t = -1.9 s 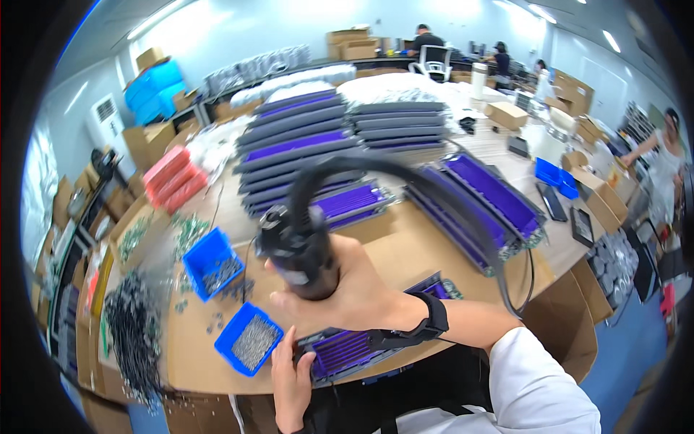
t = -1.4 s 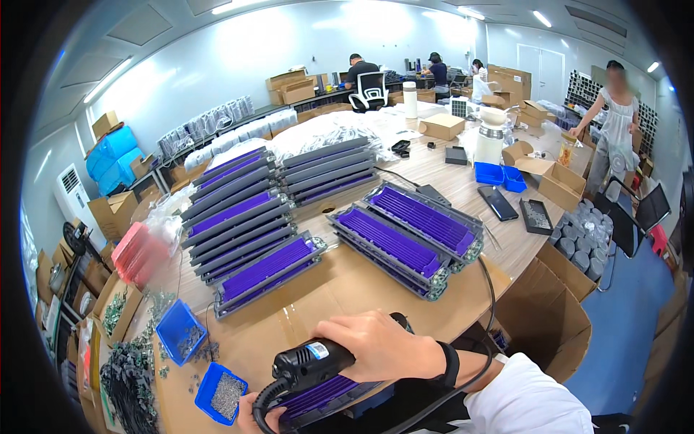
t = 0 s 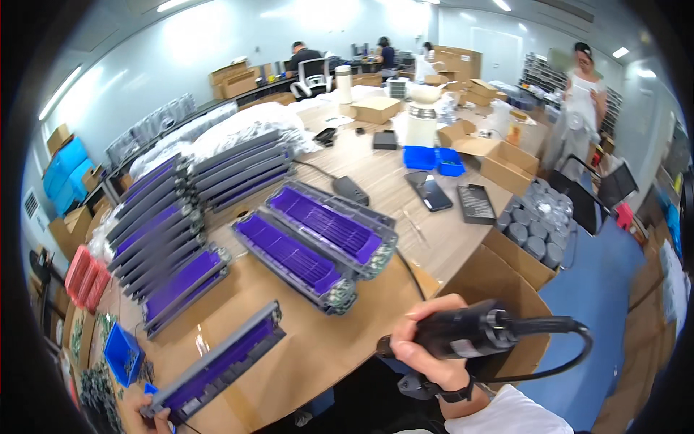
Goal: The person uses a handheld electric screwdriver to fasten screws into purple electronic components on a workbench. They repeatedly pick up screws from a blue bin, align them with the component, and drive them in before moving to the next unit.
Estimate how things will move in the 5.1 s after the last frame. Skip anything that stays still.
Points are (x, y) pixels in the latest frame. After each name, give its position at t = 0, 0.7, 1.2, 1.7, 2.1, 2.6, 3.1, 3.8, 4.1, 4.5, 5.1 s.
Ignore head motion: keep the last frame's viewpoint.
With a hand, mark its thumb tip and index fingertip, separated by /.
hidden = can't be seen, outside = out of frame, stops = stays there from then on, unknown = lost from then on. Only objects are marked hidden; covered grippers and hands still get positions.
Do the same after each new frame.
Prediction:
black electric screwdriver: (455, 333) (440, 315) (442, 315) (467, 327) (478, 331) (459, 339) (431, 357) (299, 261) (232, 309) (243, 316) (289, 359)
purple and gray grille unit: (217, 367) (176, 274) stops
purple and gray grille unit: (291, 256) (291, 256) (291, 256) (291, 256) (293, 258) (282, 354) (221, 323) (209, 321) (245, 385) (259, 396) (237, 354)
purple and gray grille unit: hidden hidden hidden hidden (299, 267) (290, 355) (227, 327) (213, 325) (247, 392) (261, 403) (259, 394)
purple and gray grille unit: hidden hidden hidden hidden (306, 274) (305, 351) (235, 328) (222, 325) (214, 314) stops
left hand: (163, 406)/(148, 395) (131, 295)/(126, 287) (142, 283)/(131, 270) (287, 254)/(279, 256) (307, 268)/(292, 262) (295, 374)/(285, 353) (230, 332)/(229, 325) (206, 346)/(218, 343) (239, 418)/(254, 415) (272, 420)/(293, 417) (279, 412)/(299, 406)
right hand: (398, 346)/(417, 308) (424, 315)/(435, 277) (422, 317)/(439, 283) (448, 327)/(467, 288) (460, 326)/(477, 289) (445, 338)/(460, 299) (410, 356)/(428, 313) (274, 288)/(274, 259) (248, 313)/(229, 296) (252, 316)/(230, 306) (301, 348)/(267, 344)

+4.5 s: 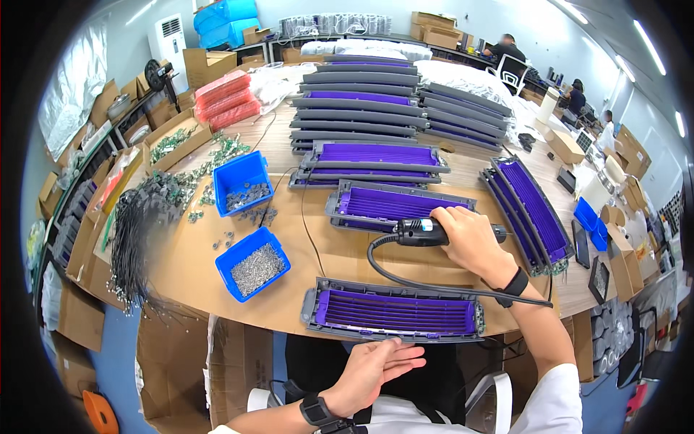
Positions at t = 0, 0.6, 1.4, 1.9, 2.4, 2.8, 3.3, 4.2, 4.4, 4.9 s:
black electric screwdriver: (439, 232) (467, 293) (499, 271) (456, 310) (451, 309) (433, 302) (431, 297) (433, 296) (434, 294) (403, 272)
purple and gray grille unit: (393, 309) (410, 261) (401, 249) stops
gray connector with black wire: hidden hidden hidden hidden (168, 191) (58, 176) (56, 175) (147, 308) (181, 334) (311, 311)
left hand: (397, 340)/(411, 346) (409, 335)/(421, 339) (208, 279)/(213, 273) (166, 223)/(164, 214) (161, 193)/(162, 193) (63, 178)/(62, 174) (62, 186)/(60, 173) unknown
right hand: (443, 237)/(439, 218) (479, 290)/(466, 270) (491, 283)/(489, 256) (450, 322)/(446, 284) (454, 310)/(445, 285) (445, 310)/(432, 288) (445, 308)/(434, 285) (447, 298)/(437, 283) (451, 295)/(442, 280) (415, 283)/(410, 262)

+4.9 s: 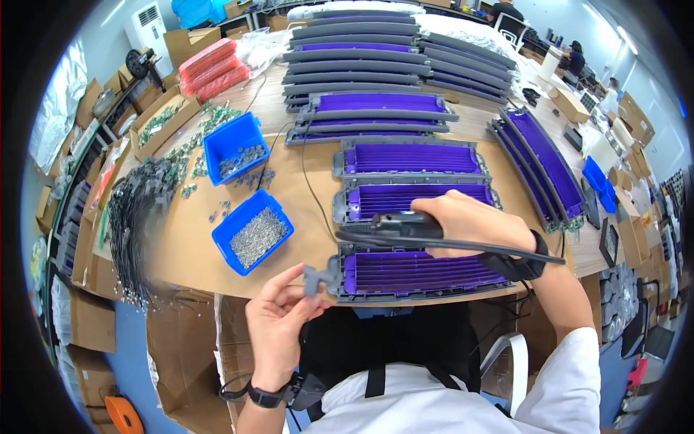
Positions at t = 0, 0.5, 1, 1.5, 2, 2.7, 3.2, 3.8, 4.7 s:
black electric screwdriver: (418, 228) (362, 231) (334, 235) (344, 241) (348, 234) (340, 235) (345, 234) (332, 231) (332, 232)
purple and gray grille unit: (421, 272) (421, 272) (421, 272) (408, 278) (411, 280) (409, 279) (410, 284) (400, 281) (398, 283)
gray connector with black wire: (320, 279) (357, 279) (345, 277) (336, 275) (350, 269) (347, 266) (347, 273) (335, 267) (335, 271)
left hand: (314, 296)/(302, 264) (357, 281)/(350, 259) (343, 277)/(342, 272) (347, 287)/(341, 256) (352, 282)/(346, 257) (344, 273)/(339, 252) (350, 283)/(344, 256) (335, 279)/(329, 253) (336, 282)/(328, 262)
right hand: (432, 240)/(424, 217) (377, 265)/(376, 221) (372, 236)/(359, 215) (374, 247)/(362, 225) (369, 252)/(364, 221) (362, 247)/(357, 223) (362, 255)/(358, 225) (342, 251)/(345, 225) (346, 260)/(347, 226)

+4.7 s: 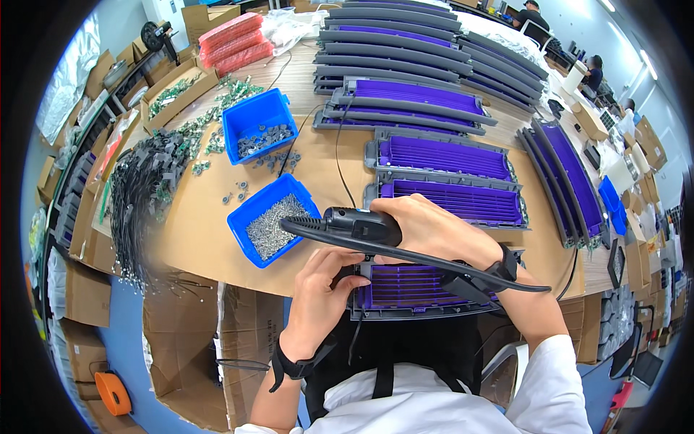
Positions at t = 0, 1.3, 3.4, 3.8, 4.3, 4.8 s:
black electric screwdriver: (365, 228) (355, 234) (356, 153) (346, 144) (341, 144) (340, 144)
purple and gray grille unit: (425, 286) (422, 287) (389, 278) (391, 279) (391, 278) hidden
gray connector with black wire: (363, 269) (354, 270) (332, 265) (335, 267) (335, 266) hidden
left hand: (363, 281)/(358, 259) (351, 274)/(348, 253) (335, 273)/(328, 249) stops
right hand: (379, 260)/(381, 223) (370, 254)/(374, 227) (292, 176)/(306, 138) (282, 166)/(292, 129) stops

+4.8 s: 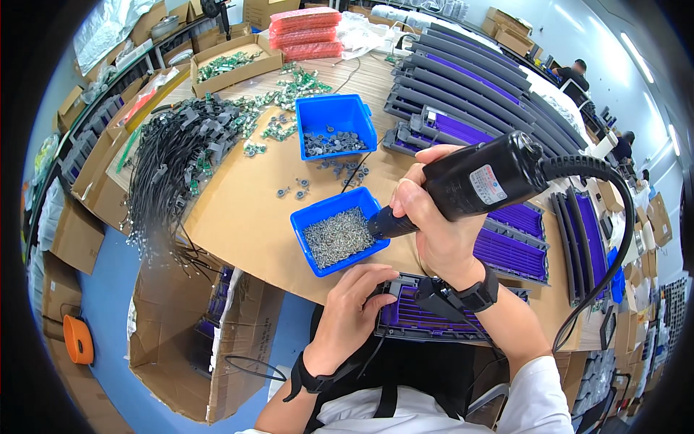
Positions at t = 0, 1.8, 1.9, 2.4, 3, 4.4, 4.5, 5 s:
black electric screwdriver: (464, 186) (504, 192) (505, 192) (507, 192) (517, 198) (526, 241) (525, 243) (517, 231)
right hand: (396, 186)/(414, 153) (454, 181)/(465, 143) (454, 181)/(465, 144) (450, 188)/(464, 152) (467, 191)/(477, 153) (440, 272)/(464, 228) (438, 277)/(461, 240) (438, 275)/(458, 232)

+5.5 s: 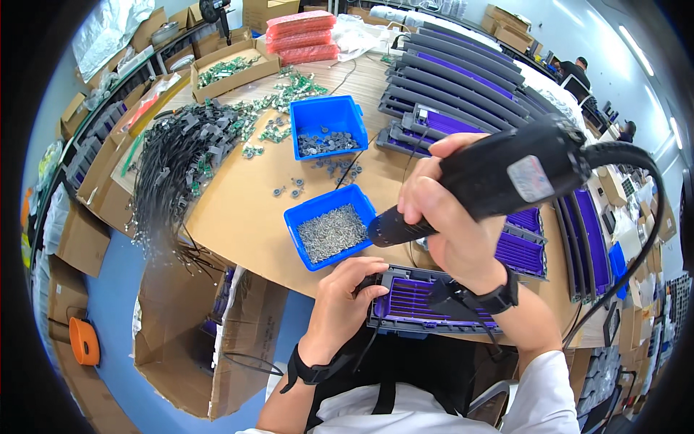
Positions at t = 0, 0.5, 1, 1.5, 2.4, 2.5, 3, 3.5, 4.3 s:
black electric screwdriver: (483, 181) (442, 181) (450, 177) (473, 175) (476, 176) (478, 177) (481, 213) (470, 218) (442, 230)
left hand: (384, 289)/(382, 265) (383, 290)/(382, 267) (384, 291)/(380, 264) (383, 290)/(369, 240) (385, 289)/(373, 242) (385, 289)/(375, 246) (385, 288)/(376, 265) stops
right hand: (408, 187)/(429, 145) (378, 189)/(392, 154) (390, 180)/(402, 149) (420, 167)/(431, 132) (419, 174)/(431, 138) (424, 174)/(437, 138) (390, 244)/(414, 192) (379, 250)/(397, 205) (367, 271)/(382, 231)

